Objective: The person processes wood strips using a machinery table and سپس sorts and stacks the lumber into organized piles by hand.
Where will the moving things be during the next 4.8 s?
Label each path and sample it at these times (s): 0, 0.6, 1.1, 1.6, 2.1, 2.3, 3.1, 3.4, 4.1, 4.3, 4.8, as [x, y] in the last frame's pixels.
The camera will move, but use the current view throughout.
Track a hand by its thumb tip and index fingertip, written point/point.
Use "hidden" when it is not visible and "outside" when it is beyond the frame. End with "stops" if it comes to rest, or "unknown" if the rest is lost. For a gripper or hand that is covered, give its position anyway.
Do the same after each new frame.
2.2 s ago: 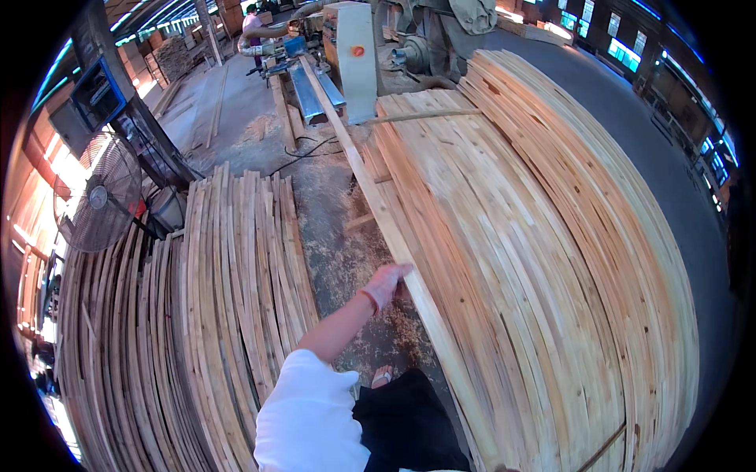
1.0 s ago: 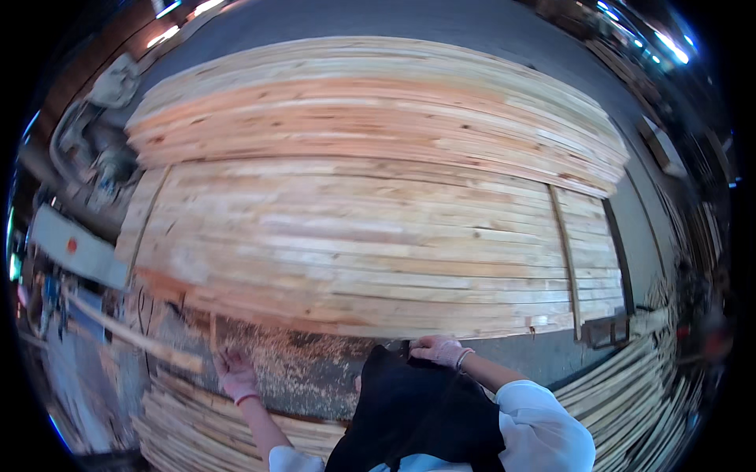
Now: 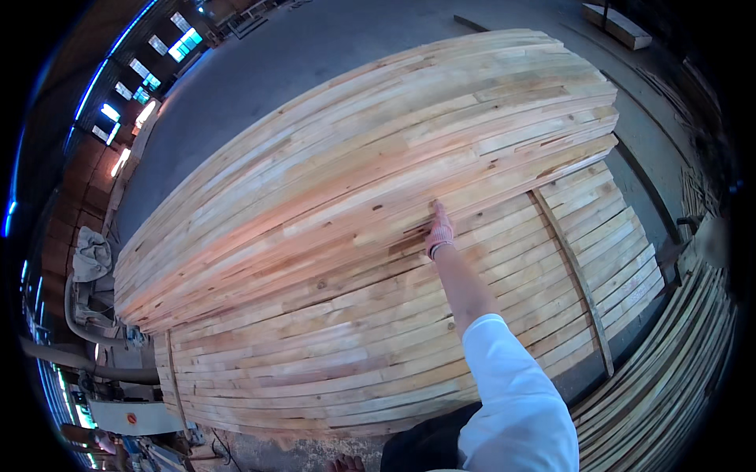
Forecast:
long pale wood strip: hidden hidden [323, 460] outside outside outside outside outside outside outside outside
long pale wood strip: hidden hidden hidden hidden hidden hidden hidden hidden [381, 370] [393, 354] [289, 438]
long pale wood strip: [396, 224] [423, 324] [369, 360] [254, 380] stops
left hand: [337, 457]/[340, 446] [332, 437]/[342, 434] [356, 401]/[363, 395] [331, 412]/[348, 399] [353, 471]/[359, 468] outside outside outside outside outside [324, 460]/[338, 449]
right hand: [438, 202]/[447, 212] [471, 314]/[466, 314] [530, 337]/[529, 314] [543, 424]/[546, 407] [553, 407]/[552, 387] [503, 447]/[503, 430] outside outside [438, 410]/[441, 387] [499, 340]/[497, 328] [510, 461]/[509, 444]

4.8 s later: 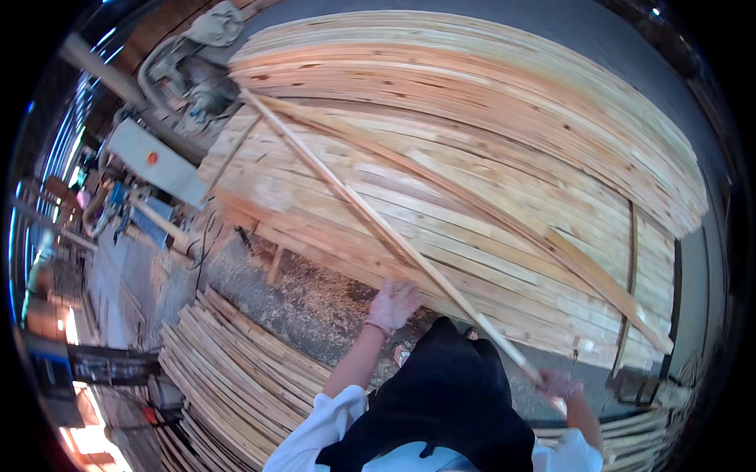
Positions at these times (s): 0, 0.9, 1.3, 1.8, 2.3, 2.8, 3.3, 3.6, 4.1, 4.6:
long pale wood strip: [384, 230] [278, 308] [306, 330] [264, 307] [270, 291] [214, 256] [153, 224] [153, 224] [153, 224] hidden
long pale wood strip: hidden hidden hidden hidden hidden [508, 223] [459, 200] [381, 212] [306, 263] [274, 318]
left hand: [387, 279]/[405, 279] [356, 328]/[365, 327] [442, 356]/[452, 357] [301, 300]/[310, 297] [274, 285]/[296, 285] [284, 292]/[291, 292] [354, 287]/[358, 287] [391, 276]/[401, 276] [375, 308]/[389, 310] [352, 325]/[360, 324]
right hand: [536, 388]/[538, 375] [515, 400]/[525, 387] [455, 374]/[457, 353] [566, 379]/[566, 378] [405, 344]/[423, 342] [421, 303]/[434, 291] [588, 278]/[588, 276] [547, 357]/[549, 354] [494, 426]/[503, 419] [498, 391]/[509, 383]

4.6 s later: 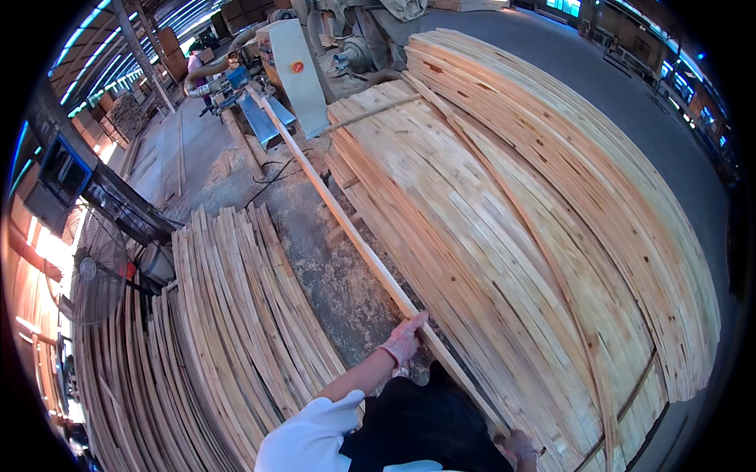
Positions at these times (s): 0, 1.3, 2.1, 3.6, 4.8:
long pale wood strip: [376, 265] [350, 200] [352, 148] [352, 148] hidden
long pale wood strip: hidden hidden [617, 315] [367, 259] [332, 195]
left hand: [427, 314]/[430, 318] [389, 262]/[400, 269] [410, 255]/[416, 260] [422, 314]/[430, 319] [359, 213]/[364, 215]
right hand: [494, 437]/[503, 437] [462, 337]/[467, 345] [593, 375]/[603, 371] [492, 443]/[500, 438] [520, 382]/[513, 387]

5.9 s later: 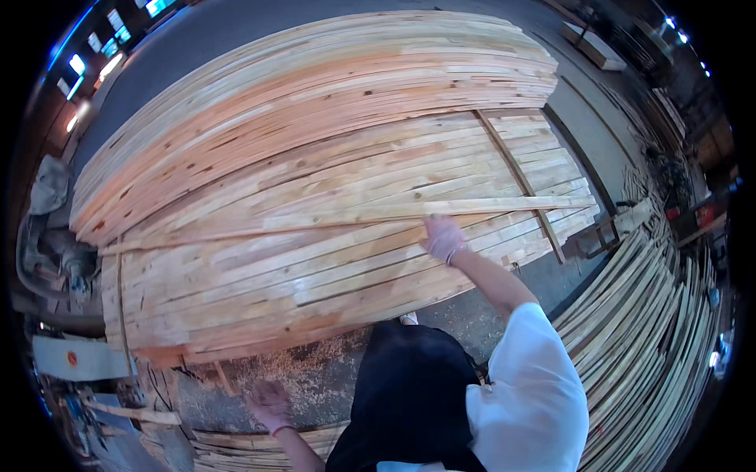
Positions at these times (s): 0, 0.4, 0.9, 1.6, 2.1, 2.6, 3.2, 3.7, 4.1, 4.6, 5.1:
long pale wood strip: [348, 218] [283, 245] [242, 325] [243, 398] [246, 407] [205, 407] [176, 415] hidden hidden hidden hidden
left hand: [247, 395]/[254, 381] [280, 368]/[290, 363] [307, 345]/[317, 337] [310, 382]/[314, 377] [306, 396]/[314, 388] [262, 401]/[271, 392] [250, 406]/[259, 403] [246, 378]/[254, 371] [365, 296]/[376, 298] [380, 201]/[390, 205] [431, 134]/[422, 132]
right hand: [425, 239]/[428, 226] [458, 234]/[459, 231] [482, 373]/[480, 359] [446, 352]/[445, 332] [498, 312]/[498, 289] [365, 382]/[383, 368] [306, 388]/[311, 376] [465, 351]/[468, 349] [521, 308]/[520, 310] [560, 223]/[552, 227] [552, 122]/[547, 128]

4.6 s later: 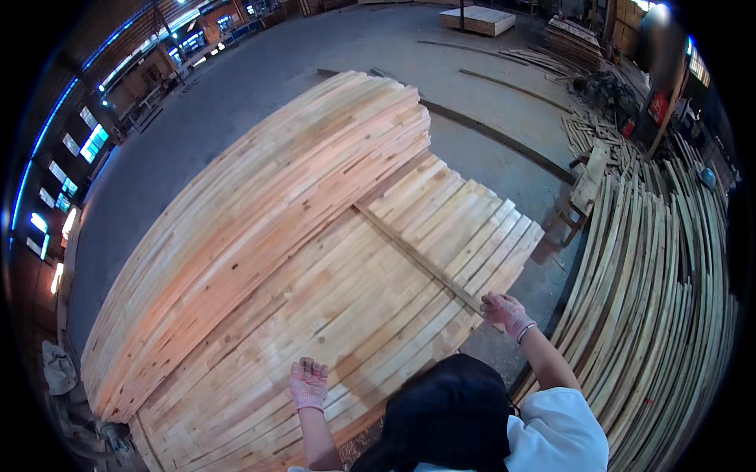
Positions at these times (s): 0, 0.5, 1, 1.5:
bundle of pale wood strips: [289, 248] [289, 248] [331, 231] [333, 238]
left hand: [294, 361]/[303, 362] [318, 267]/[310, 268] [327, 210]/[310, 198] [322, 204]/[306, 192]
right hand: [492, 292]/[486, 299] [450, 163]/[446, 174] [439, 131]/[434, 139] [438, 148]/[435, 151]

